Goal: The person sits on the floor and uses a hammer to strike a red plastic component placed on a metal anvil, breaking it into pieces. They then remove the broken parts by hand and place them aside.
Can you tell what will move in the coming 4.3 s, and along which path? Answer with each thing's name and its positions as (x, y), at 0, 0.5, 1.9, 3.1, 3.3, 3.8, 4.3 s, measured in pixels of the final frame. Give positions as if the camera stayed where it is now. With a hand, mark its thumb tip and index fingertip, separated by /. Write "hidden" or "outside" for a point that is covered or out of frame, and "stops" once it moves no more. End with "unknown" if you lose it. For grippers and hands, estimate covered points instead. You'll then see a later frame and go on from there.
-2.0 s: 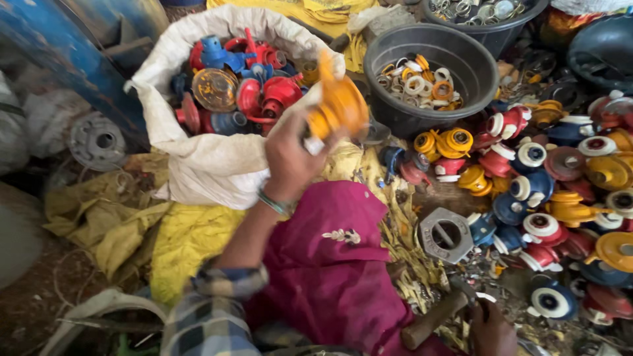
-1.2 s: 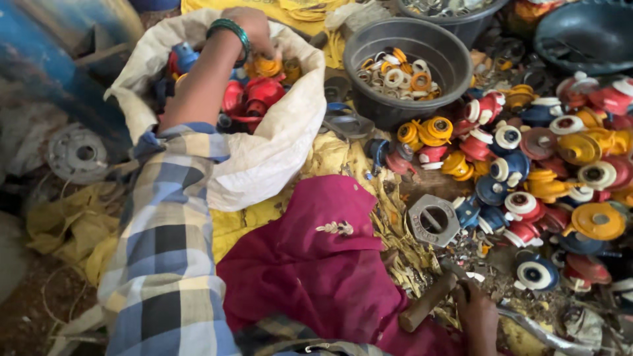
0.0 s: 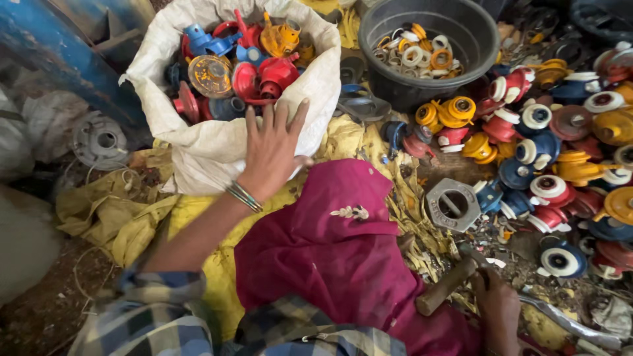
white woven sack of regulators: (235, 99) (254, 104) (292, 146) stops
hammer with wooden handle: (452, 280) (456, 292) (448, 298) (441, 297) stops
red gas regulator: (615, 258) (615, 258) (615, 258) outside (632, 265) outside (444, 257)
left hand: (307, 159)/(301, 102) (286, 103)/(279, 74) (465, 190)/(450, 196) (461, 181)/(453, 196) (461, 184)/(454, 197) (466, 194)/(457, 196) (462, 234)/(476, 248)
right hand: (475, 274)/(481, 270) (476, 280)/(483, 277) (475, 275)/(482, 273) (613, 267)/outside (604, 266)/outside outside (459, 251)/(448, 246)

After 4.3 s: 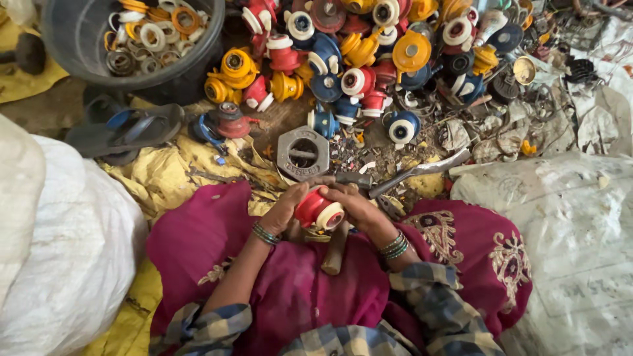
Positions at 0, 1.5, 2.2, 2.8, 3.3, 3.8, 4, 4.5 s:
hammer with wooden handle: (340, 225) (368, 218) (332, 176) (333, 163) (331, 169) (327, 170) (351, 161) (344, 158)
red gas regulator: (318, 210) (291, 168) (291, 159) (291, 154) (296, 163) stops
left hand: (311, 185)/(332, 181) (267, 151)/(276, 158) (263, 149)/(276, 157) (267, 148)/(276, 150) (259, 146)/(272, 149) (257, 147)/(271, 150) stops
right hand: (327, 188)/(319, 186) (357, 209)/(356, 213) (330, 200)/(341, 181) (339, 184)/(344, 159) (335, 185)/(342, 168) (340, 187)/(335, 166) (344, 179)/(353, 165) (338, 176)/(346, 159)

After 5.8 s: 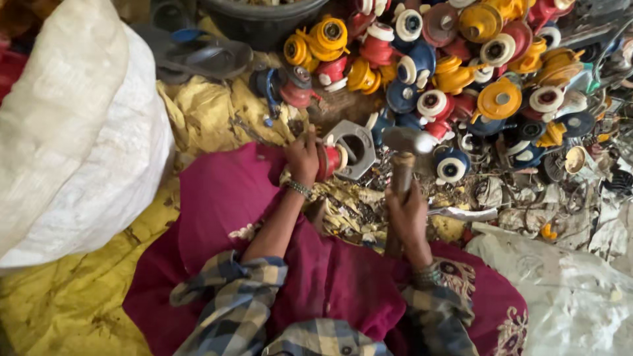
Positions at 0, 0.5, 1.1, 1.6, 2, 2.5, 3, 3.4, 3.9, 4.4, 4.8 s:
hammer with wooden handle: (403, 176) (375, 181) (372, 179) (385, 184) (430, 185) (411, 176) (394, 168) (362, 179) (430, 180) (461, 192) (437, 195)
left hand: (312, 129)/(314, 146) (312, 128)/(317, 136) (311, 126)/(314, 137) (313, 130)/(314, 142) (312, 128)/(316, 135) (310, 128)/(313, 138) (310, 129)/(313, 140) (309, 130)/(314, 140) (307, 129)/(312, 145) (299, 132)/(310, 147) (293, 135)/(314, 139)
right hand: (390, 194)/(399, 185) (367, 194)/(377, 183) (365, 191)/(374, 181) (371, 188)/(374, 185) (398, 190)/(401, 191) (393, 191)/(404, 182) (379, 185)/(390, 180) (363, 194)/(373, 182) (417, 191)/(434, 189) (447, 206)/(466, 206) (392, 188)/(414, 165)

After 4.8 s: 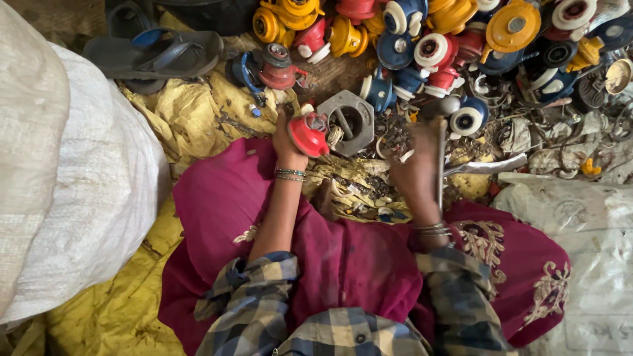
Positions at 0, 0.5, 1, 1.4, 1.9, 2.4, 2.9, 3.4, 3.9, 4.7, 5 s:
hammer with wooden handle: (438, 153) (406, 162) (406, 162) (406, 162) (406, 162) (406, 162) (410, 152) (436, 140) (495, 126) (471, 143) (471, 143)
red gas regulator: (309, 134) (304, 127) (307, 127) (303, 124) (293, 120) (294, 118) (286, 124) (288, 129) stops
broken white plastic rings: hidden (351, 138) (371, 141) (358, 165) (332, 87) hidden hidden hidden hidden hidden hidden
left hand: (278, 112)/(301, 111) (270, 112)/(300, 107) (272, 111)/(297, 104) (268, 109)/(291, 102) (255, 109)/(274, 98) (257, 108)/(279, 100) (250, 114)/(269, 104) (251, 115)/(279, 107) stops
right hand: (390, 152)/(411, 123) (358, 144)/(356, 128) (382, 139)/(378, 138) (370, 154)/(364, 144) (348, 91)/(342, 87) (377, 62)/(372, 52) (413, 161)/(423, 154) (432, 152)/(438, 134) (482, 139)/(502, 132) (419, 158)/(415, 146) (425, 148)/(421, 143)

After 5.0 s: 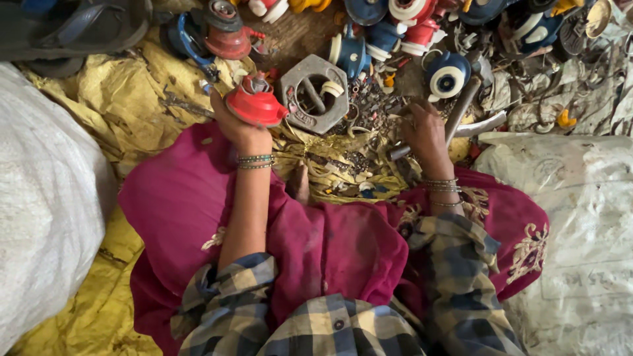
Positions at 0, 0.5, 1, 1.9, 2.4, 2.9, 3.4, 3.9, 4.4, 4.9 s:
red gas regulator: (256, 105) (255, 102) (260, 100) (255, 96) (255, 96) (259, 91) (264, 92) (261, 92) (268, 95) (267, 96)
curved white plastic ring pieces: hidden (357, 131) (324, 171) (363, 170) (407, 105) hidden hidden hidden hidden hidden
left hand: (209, 93)/(240, 79) (207, 89)/(239, 75) (210, 89)/(243, 75) (206, 88)/(238, 71) (205, 84)/(230, 68) (209, 78)/(233, 68) (216, 79)/(233, 70) (211, 83)/(232, 69) (218, 86)/(240, 72) (218, 86)/(234, 70)
right hand: (405, 118)/(401, 112) (360, 131)/(353, 120) (329, 173)/(321, 154) (361, 172)/(356, 154) (426, 103)/(424, 89) (497, 37)/(481, 9) (301, 12)/outside (364, 182)/(357, 172) (355, 193)/(346, 181) (344, 194)/(332, 184)

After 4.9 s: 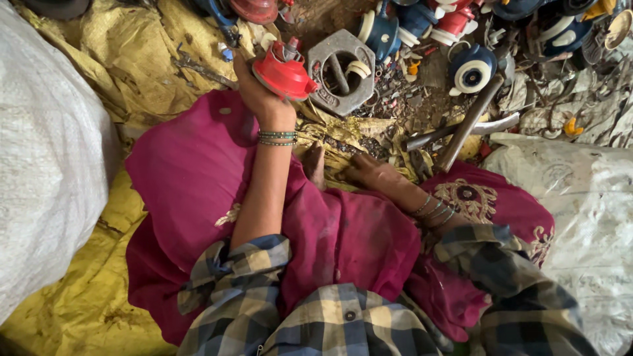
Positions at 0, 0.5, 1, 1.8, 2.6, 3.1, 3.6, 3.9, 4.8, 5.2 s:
red gas regulator: (284, 73) (278, 75) (282, 75) (278, 76) (282, 75) (278, 73) (288, 64) (291, 73) (277, 71) (277, 58)
bunch of white and orange plastic scraps: hidden (398, 140) (386, 153) (394, 152) (383, 163) (410, 145) (393, 146) outside hidden hidden
small white plastic cap: (358, 69) (358, 69) (358, 69) (358, 69) (358, 69) (358, 69) (358, 69) (358, 69) (353, 72) (357, 89)
left hand: (233, 57)/(252, 41) (228, 60)/(253, 51) (232, 58)/(263, 48) (230, 58)/(253, 45) (232, 57)/(257, 46) (229, 56)/(257, 45) (236, 44)/(261, 31) (245, 51)/(276, 44) (232, 48)/(251, 35) (238, 46)/(249, 36)
right hand: (353, 182)/(342, 171) (417, 134)/(398, 124) (368, 157)/(370, 157) (403, 150)/(394, 148) (374, 165)/(377, 159) (423, 125)/(414, 137) (399, 130)/(400, 123) (379, 47)/(384, 29) (358, 83)/(359, 63) (360, 92)/(358, 85)

